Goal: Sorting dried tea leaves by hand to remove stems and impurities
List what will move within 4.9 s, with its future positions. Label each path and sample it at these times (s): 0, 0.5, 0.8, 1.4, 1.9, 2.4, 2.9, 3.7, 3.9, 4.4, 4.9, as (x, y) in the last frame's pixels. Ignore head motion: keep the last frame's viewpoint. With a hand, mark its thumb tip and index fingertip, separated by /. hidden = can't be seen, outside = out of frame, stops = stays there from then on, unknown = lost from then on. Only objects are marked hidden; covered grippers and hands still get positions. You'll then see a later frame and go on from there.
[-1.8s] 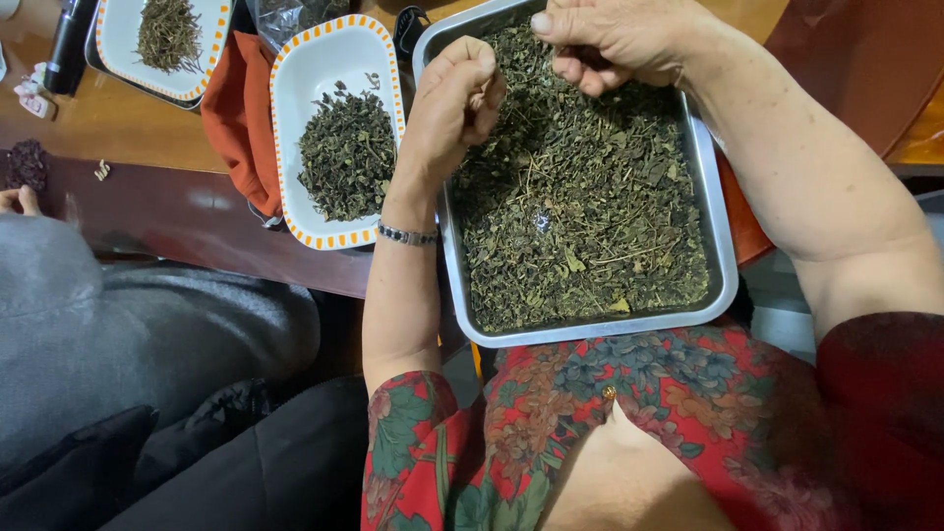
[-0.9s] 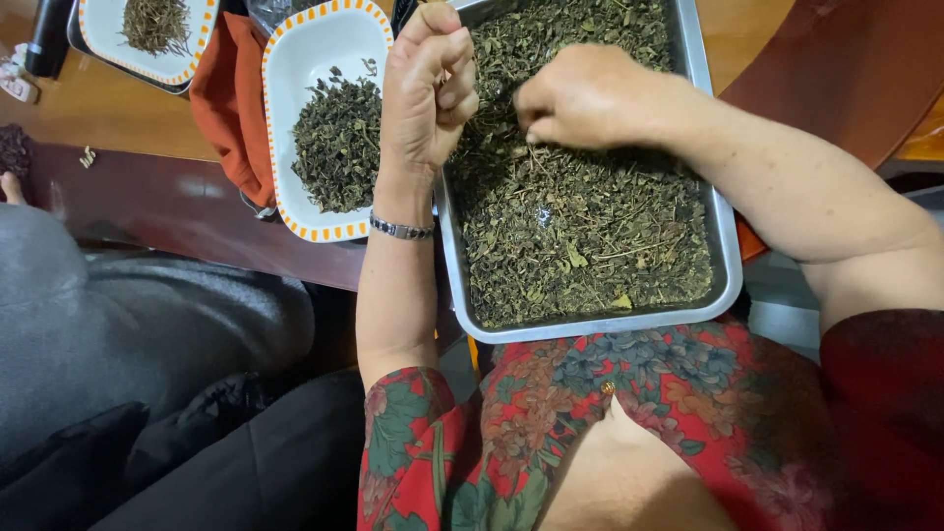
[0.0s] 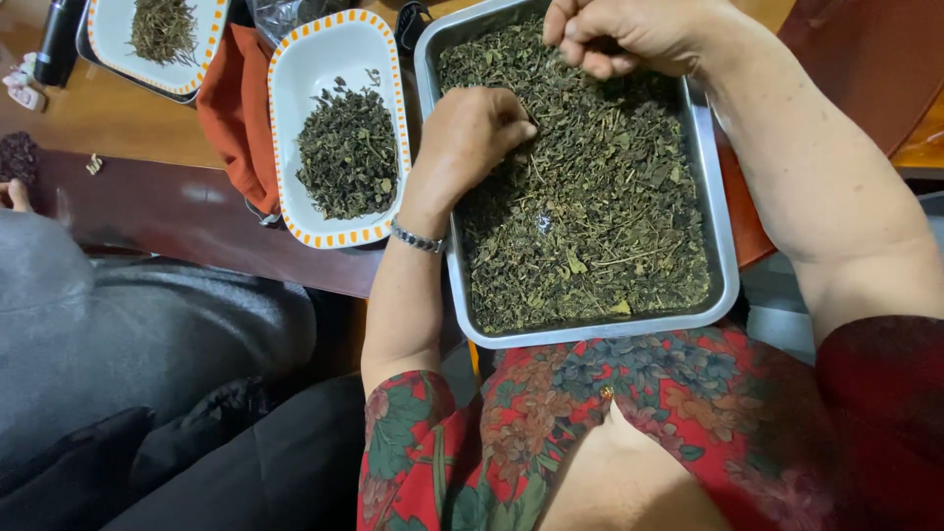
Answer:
small bunch of picked tea stems: hidden hidden (421, 85) (422, 89) hidden hidden hidden hidden hidden hidden (452, 89)
left hand: (534, 132)/(525, 132) (459, 43)/(468, 57) (427, 56)/(435, 44) (438, 47)/(441, 45) (493, 116)/(488, 112) (529, 103)/(526, 79) (489, 99)/(496, 96) (519, 116)/(513, 108) (518, 117)/(517, 109) (511, 70)/(510, 80) (465, 41)/(466, 64)
right hand: (574, 41)/(551, 40) (551, 115)/(556, 119) (537, 83)/(534, 79) (507, 77)/(513, 86) (575, 90)/(603, 68) (569, 79)/(578, 81) (559, 86)/(558, 83) (557, 83)/(557, 79) (558, 79)/(561, 75) (557, 101)/(553, 94) (572, 74)/(569, 80)

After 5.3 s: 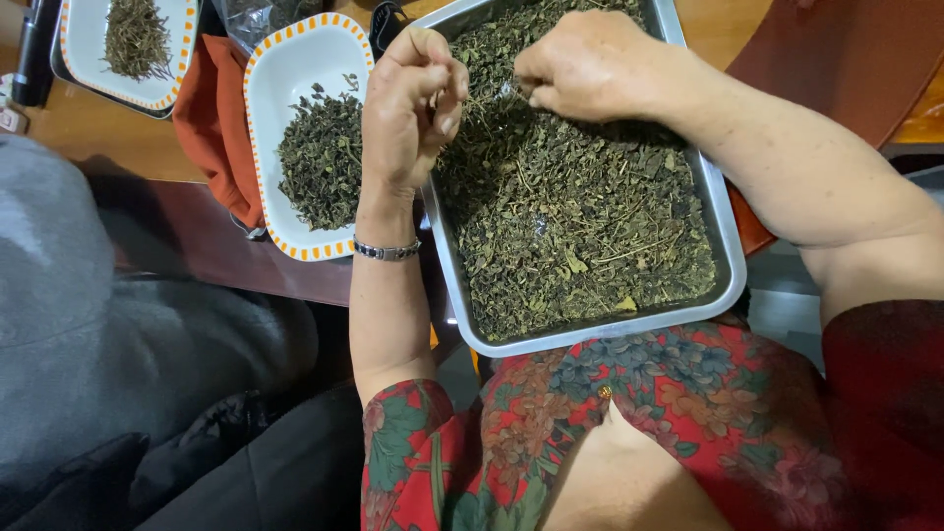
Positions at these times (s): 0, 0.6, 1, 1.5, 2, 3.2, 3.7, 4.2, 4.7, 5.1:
left hand: (448, 74)/(445, 67) (520, 117)/(517, 109) (509, 95)/(503, 103) (449, 60)/(439, 67) (457, 63)/(468, 50) (522, 116)/(526, 118) (428, 42)/(439, 59) (439, 58)/(450, 52) (472, 69)/(479, 63) (458, 67)/(455, 78)
right hand: (528, 94)/(541, 101) (536, 9)/(551, 27) (563, 1)/(549, 17) (561, 130)/(566, 129) (550, 137)/(554, 142) outside/(612, 33) (557, 32)/(559, 41) (551, 71)/(553, 69) (541, 23)/(560, 29) (532, 43)/(511, 18)

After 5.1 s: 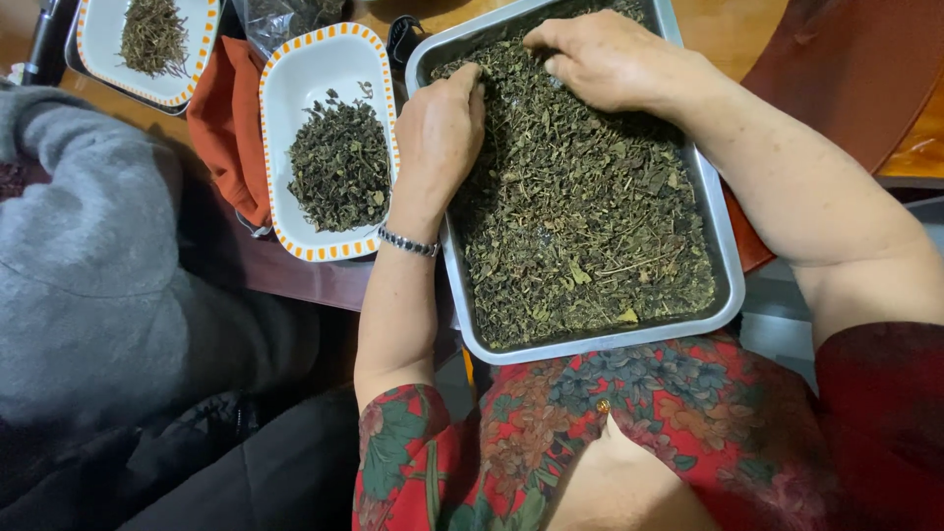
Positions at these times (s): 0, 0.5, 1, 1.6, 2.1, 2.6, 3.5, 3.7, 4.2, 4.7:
left hand: (474, 86)/(470, 96) (477, 108)/(515, 103) (509, 113)/(514, 101) (511, 114)/(500, 119) (466, 61)/(476, 85) (491, 100)/(502, 87) (504, 119)/(495, 122) (502, 91)/(501, 104) (488, 86)/(495, 80) (496, 124)/(489, 128)
right hand: (546, 67)/(526, 43) (554, 84)/(536, 100) (544, 100)/(536, 99) (544, 103)/(534, 98) (542, 95)/(531, 90) (567, 99)/(571, 104) (570, 89)/(571, 90) (569, 84)/(574, 88) (568, 93)/(571, 95) (560, 98)/(558, 97)

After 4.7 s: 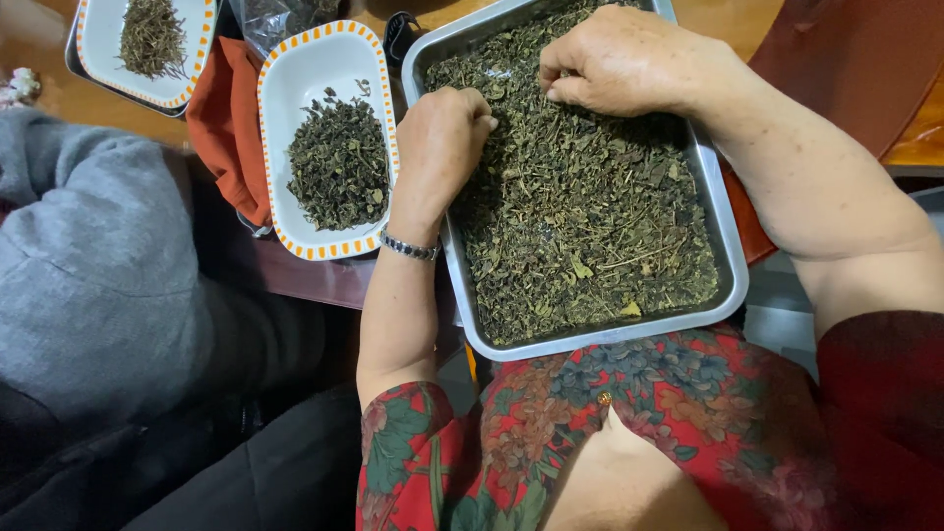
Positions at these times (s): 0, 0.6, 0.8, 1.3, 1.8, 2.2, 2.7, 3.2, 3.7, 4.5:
left hand: (492, 120)/(486, 124) (465, 66)/(468, 77) (461, 67)/(463, 81) (456, 65)/(450, 80) (439, 75)/(436, 65) (441, 94)/(448, 95) (467, 96)/(460, 98) (463, 93)/(458, 105) (423, 75)/(424, 61) (481, 104)/(462, 102)
right hand: (555, 93)/(553, 92) (518, 112)/(516, 108) (515, 93)/(519, 91) (515, 45)/(528, 42) (549, 54)/(521, 64) (530, 83)/(522, 77) (528, 87)/(519, 82) (529, 89)/(519, 86) (544, 127)/(558, 129) (548, 96)/(556, 99)

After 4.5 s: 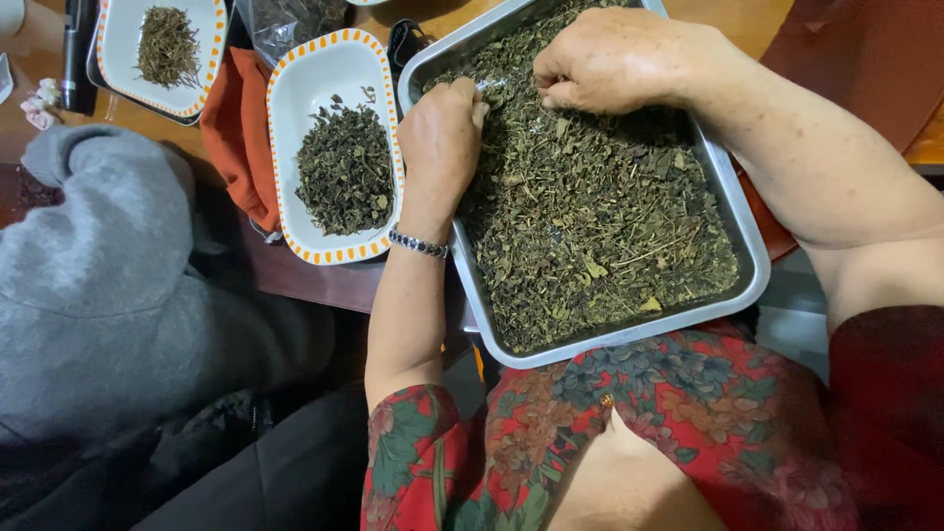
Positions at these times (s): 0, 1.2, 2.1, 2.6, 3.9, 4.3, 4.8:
small bunch of picked tea stems: hidden (436, 98) (466, 103) hidden hidden hidden hidden
left hand: (486, 108)/(466, 106) (441, 62)/(445, 76) (495, 90)/(495, 89) (439, 94)/(443, 88) (469, 114)/(457, 120) (464, 103)/(455, 119) (463, 103)/(458, 115)
right hand: (551, 100)/(559, 103) (542, 60)/(530, 63) (551, 23)/(550, 21) (542, 79)/(543, 82) (563, 71)/(566, 71) (547, 51)/(539, 56) (511, 59)/(504, 50)

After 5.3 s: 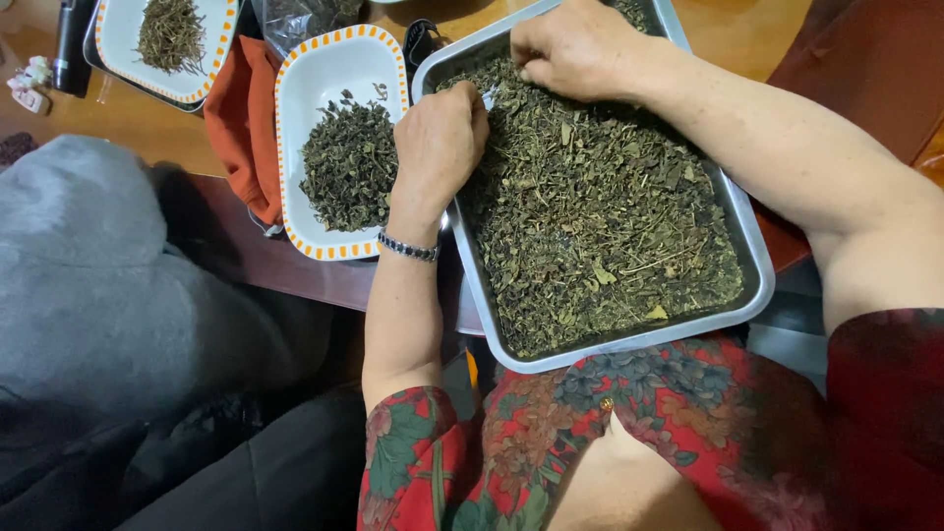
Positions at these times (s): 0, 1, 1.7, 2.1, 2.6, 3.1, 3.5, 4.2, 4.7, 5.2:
left hand: (474, 108)/(470, 113) (487, 84)/(496, 85) (468, 93)/(471, 89) (519, 130)/(519, 125) (513, 127)/(519, 122) (510, 129)/(515, 124) (540, 122)/(545, 108) (535, 121)/(535, 105) (529, 126)/(520, 131) (509, 111)/(509, 111)
right hand: (526, 72)/(521, 67) (554, 60)/(552, 76) (585, 57)/(553, 67) (555, 102)/(556, 97) (543, 88)/(554, 90) (541, 108)/(542, 109) (549, 67)/(560, 67) (564, 32)/(557, 36) (541, 76)/(536, 71) (542, 73)/(547, 73)

